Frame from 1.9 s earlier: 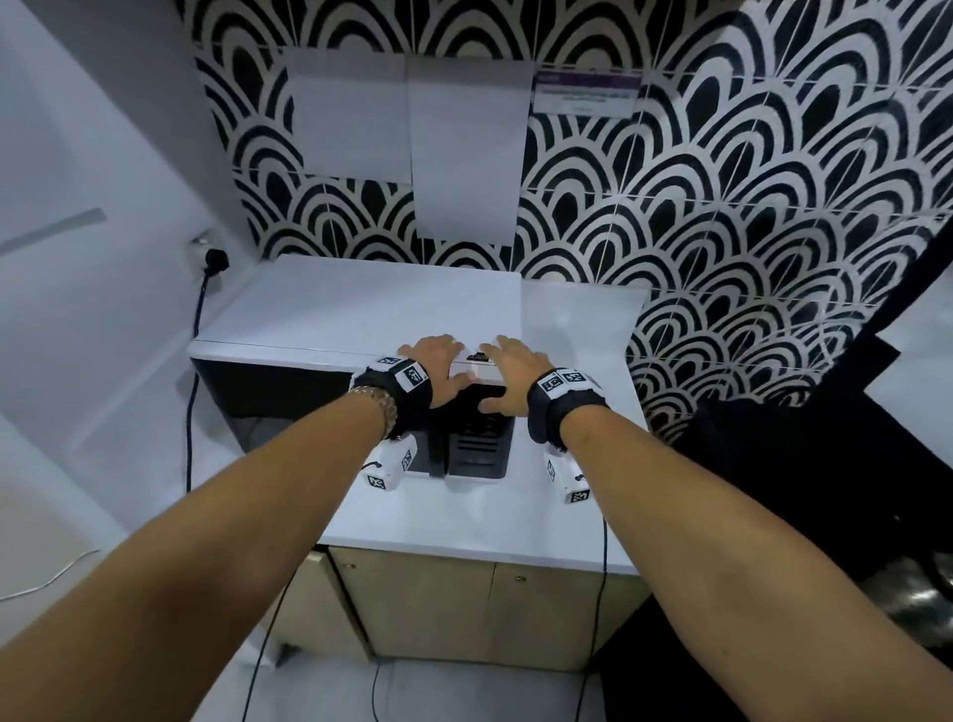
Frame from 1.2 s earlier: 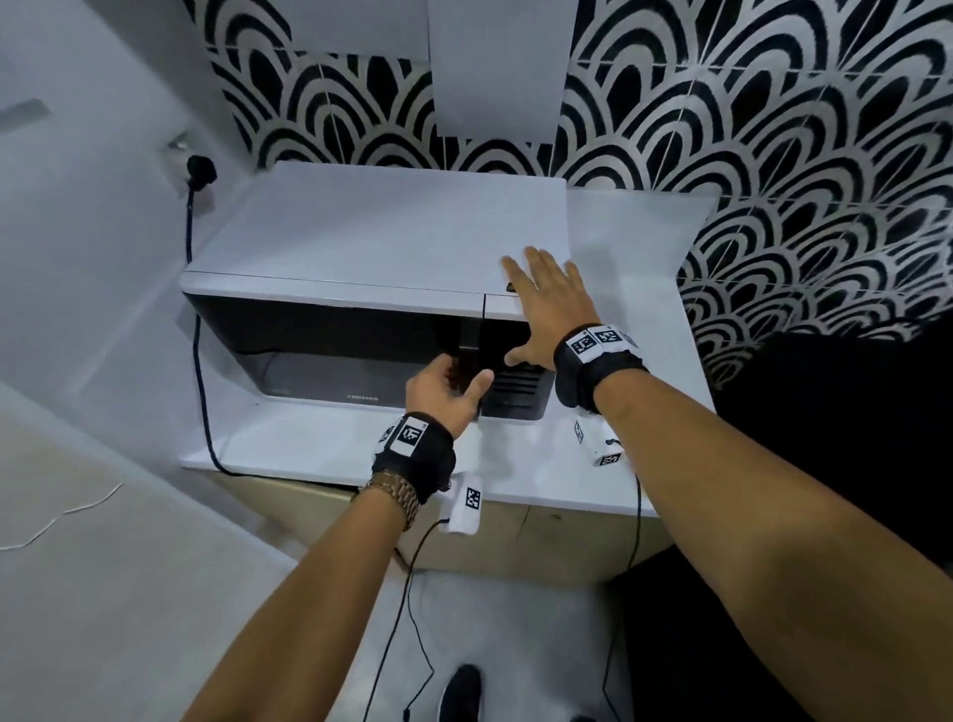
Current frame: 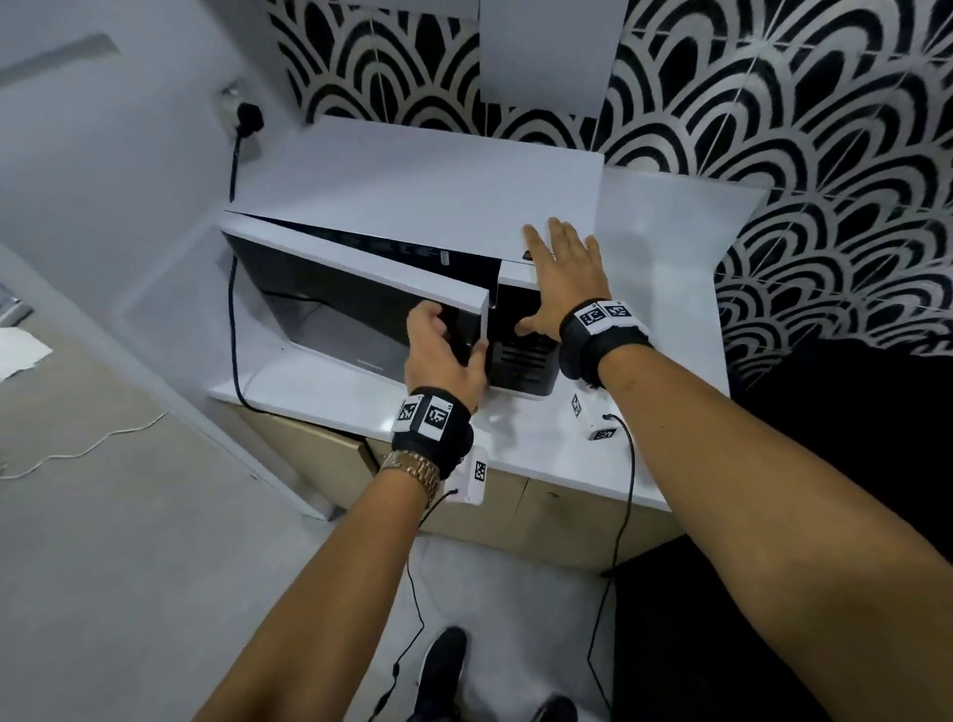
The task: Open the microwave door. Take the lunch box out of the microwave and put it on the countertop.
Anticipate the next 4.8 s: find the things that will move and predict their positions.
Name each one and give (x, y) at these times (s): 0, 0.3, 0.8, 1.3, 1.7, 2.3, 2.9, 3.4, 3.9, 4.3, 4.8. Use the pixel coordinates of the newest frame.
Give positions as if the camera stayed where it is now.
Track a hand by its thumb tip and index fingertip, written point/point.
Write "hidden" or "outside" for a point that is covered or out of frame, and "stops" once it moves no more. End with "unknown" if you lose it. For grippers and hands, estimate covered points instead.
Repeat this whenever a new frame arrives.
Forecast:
microwave door with dark glass: (357, 308) (341, 319) (314, 329) (228, 366) (188, 387) (162, 405) stops
green and yellow lunch box: hidden hidden (415, 295) (415, 295) (415, 295) (415, 295) (404, 294) (397, 293) (367, 351) (372, 382) (425, 414)
left hand: (484, 341)/(445, 313) (456, 382)/(443, 313) (442, 411)/(372, 361) (323, 448)/(199, 423) (251, 452)/(149, 412) (371, 369)/(352, 329) (382, 364)/(377, 313) (379, 370)/(376, 314) (286, 310)/(324, 326) (327, 354)/(328, 361) (378, 395)/(380, 393)
right hand: (519, 331)/(535, 226) (522, 328)/(535, 234) (440, 415)/(424, 352) (453, 441)/(441, 383) (422, 426)/(420, 377) (399, 347)/(411, 326) (383, 298)/(421, 316) (376, 319)/(412, 321) (380, 408)/(414, 373) (388, 436)/(433, 356) (434, 467)/(471, 390)

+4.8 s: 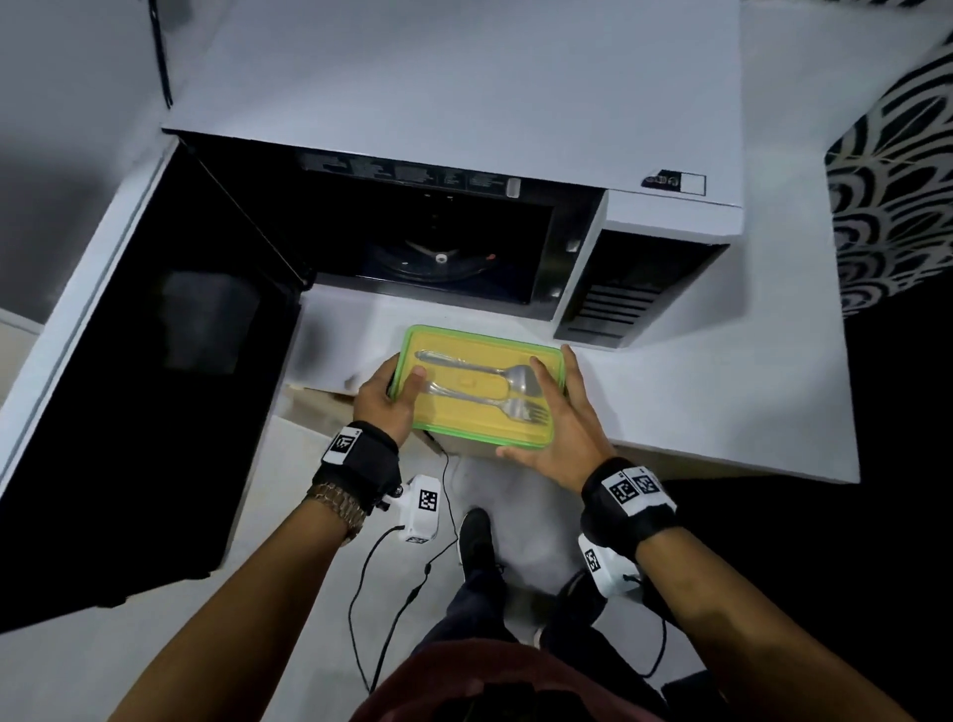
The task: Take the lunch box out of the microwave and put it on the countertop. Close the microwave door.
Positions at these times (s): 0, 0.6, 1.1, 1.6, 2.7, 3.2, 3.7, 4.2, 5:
microwave door with dark glass: (141, 387) (141, 387) (141, 387) (141, 387) (141, 387) (141, 387) (141, 387) (141, 387) (194, 347)
green and yellow lunch box: (481, 387) (632, 409) (701, 413) (753, 399) (759, 379) (783, 384) (795, 384) stops
left hand: (420, 366)/(419, 360) (585, 391)/(577, 383) (679, 405)/(650, 381) (742, 381)/(718, 366) (781, 375)/(710, 348) (735, 382)/(686, 344) (587, 421)/(531, 379) (399, 476)/(338, 447) (325, 588)/(315, 565)
right hand: (500, 452)/(537, 354) (654, 440)/(717, 374) (739, 443)/(803, 380) (802, 421)/(867, 370) (828, 392)/(877, 346) (773, 413)/(778, 363) (624, 424)/(628, 372) (360, 448)/(354, 394) (46, 621)/(9, 517)

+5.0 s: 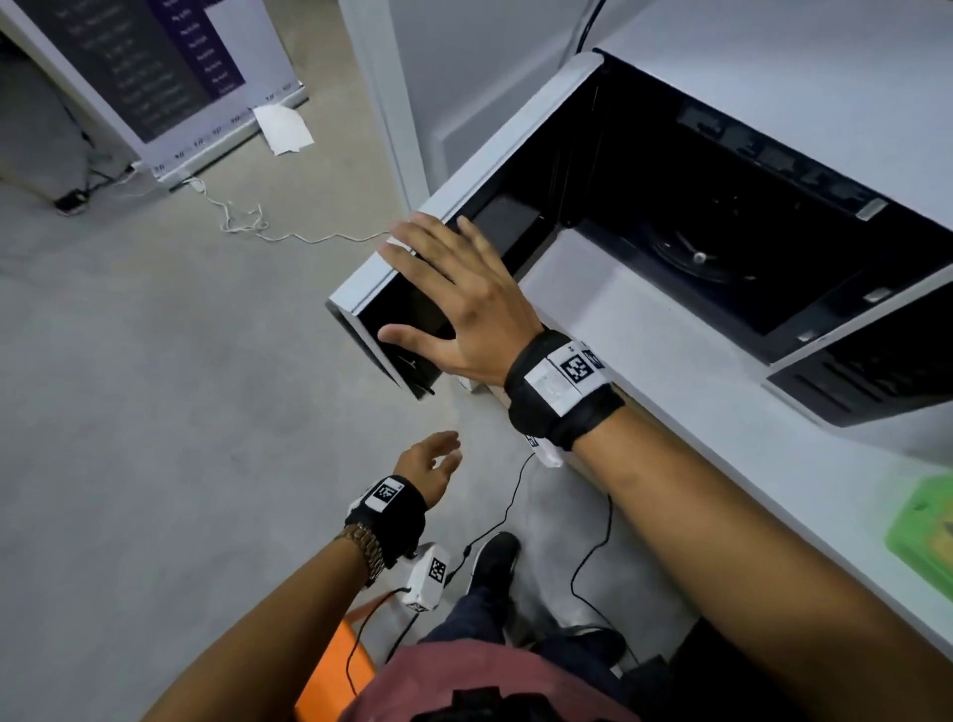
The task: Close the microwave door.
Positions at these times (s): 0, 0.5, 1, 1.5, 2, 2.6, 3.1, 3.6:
microwave door with dark glass: (476, 223) (583, 263) (659, 237) (692, 225) stops
left hand: (458, 453)/(454, 434) (555, 471)/(529, 396) (712, 426)/(701, 429) (822, 370)/(776, 388) (836, 357)/(793, 367) (865, 349)/(812, 361) (844, 394)/(834, 314) (902, 429)/outside
right hand: (385, 320)/(398, 246) (529, 382)/(564, 294) (732, 332)/(740, 281) outside outside outside outside outside

